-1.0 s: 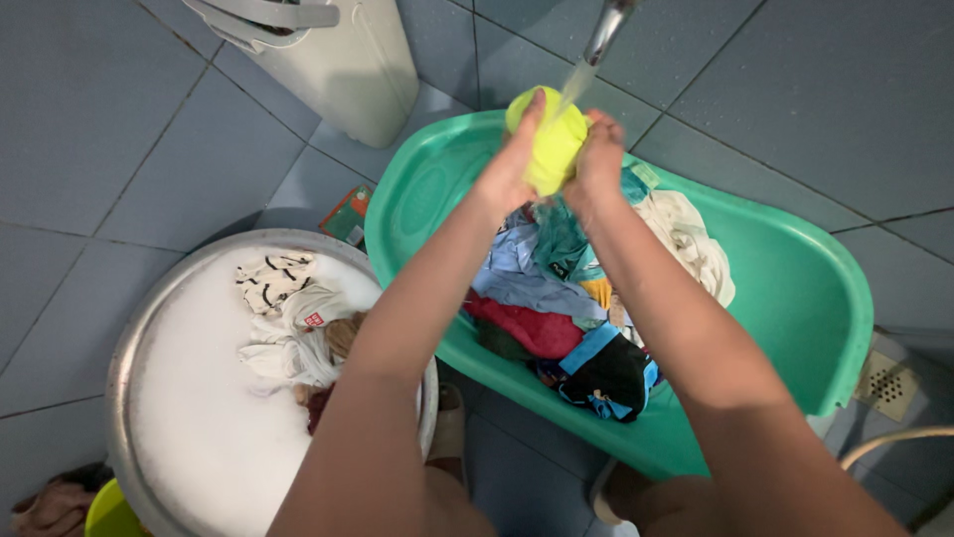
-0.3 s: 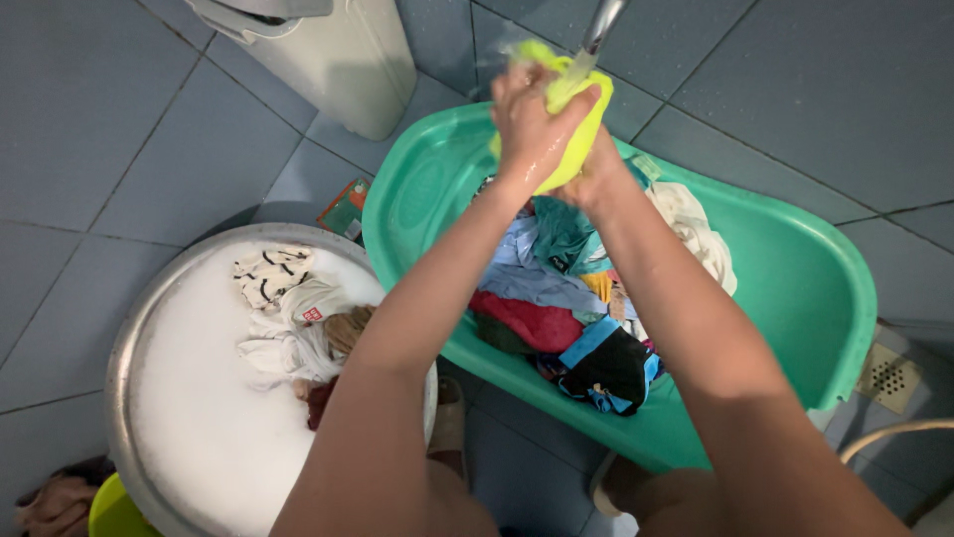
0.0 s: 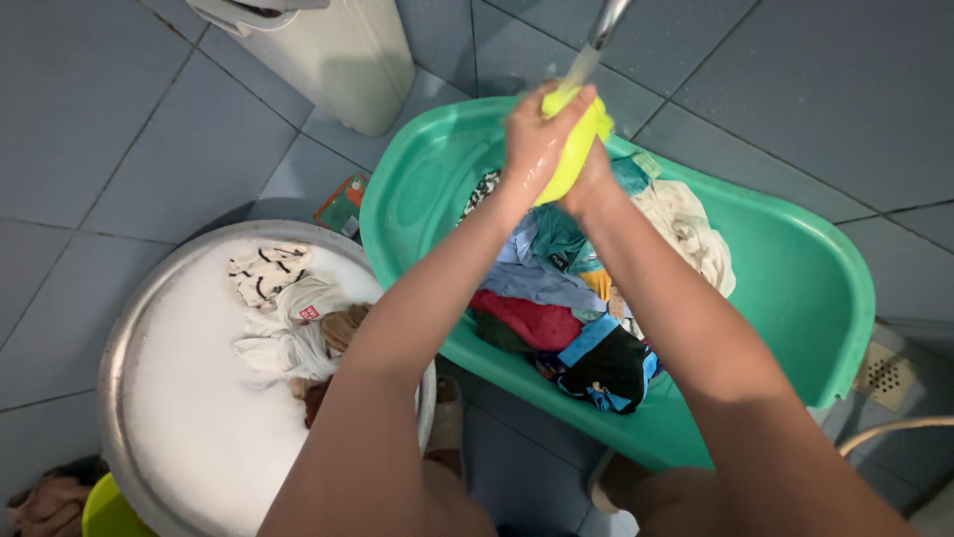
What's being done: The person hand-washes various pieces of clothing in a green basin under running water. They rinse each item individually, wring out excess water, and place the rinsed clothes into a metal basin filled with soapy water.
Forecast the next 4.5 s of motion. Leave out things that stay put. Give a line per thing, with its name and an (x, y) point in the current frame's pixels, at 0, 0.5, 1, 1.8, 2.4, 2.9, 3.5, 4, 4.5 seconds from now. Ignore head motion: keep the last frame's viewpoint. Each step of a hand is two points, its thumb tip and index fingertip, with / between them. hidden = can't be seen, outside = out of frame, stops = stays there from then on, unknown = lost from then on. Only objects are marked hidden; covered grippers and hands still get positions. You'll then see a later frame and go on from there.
neon yellow cloth: (574, 142) (538, 159) (482, 110) outside stops
teal garment: (560, 234) (560, 234) (560, 234) (580, 198) (548, 176) (488, 98) (523, 151) (571, 168) (620, 130)
left hand: (589, 92)/(586, 90) (523, 73)/(536, 115) unknown
right hand: (575, 99)/(544, 105) (552, 143)/(533, 149) (534, 159)/(524, 154) (573, 234)/(574, 232) (542, 114)/(546, 111) (542, 154)/(548, 139) (541, 79)/(538, 69) (607, 70)/(642, 43) outside

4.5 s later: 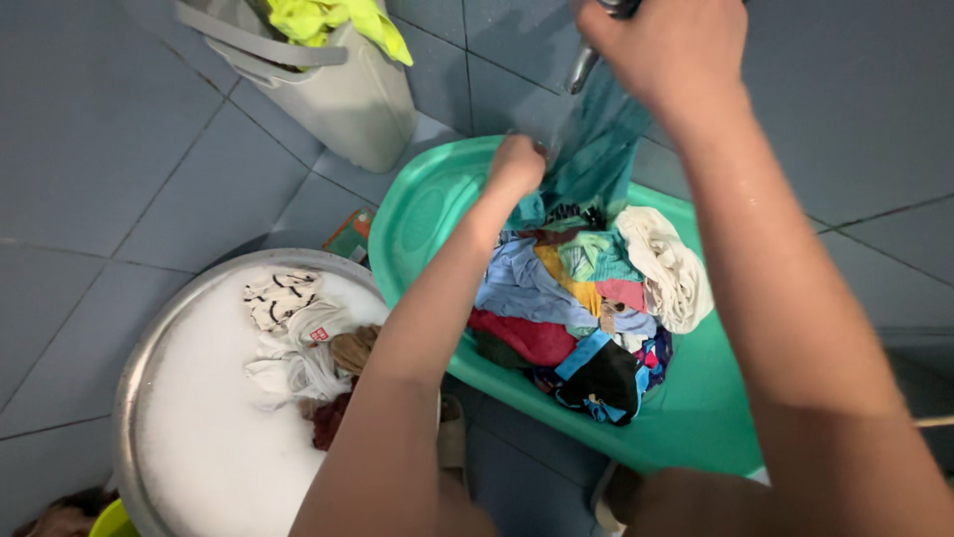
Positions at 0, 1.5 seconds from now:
teal garment: (592, 152) (547, 174)
left hand: (539, 150)/(539, 149) (565, 128)/(554, 115)
right hand: (592, 9)/outside (556, 97)/(557, 94)

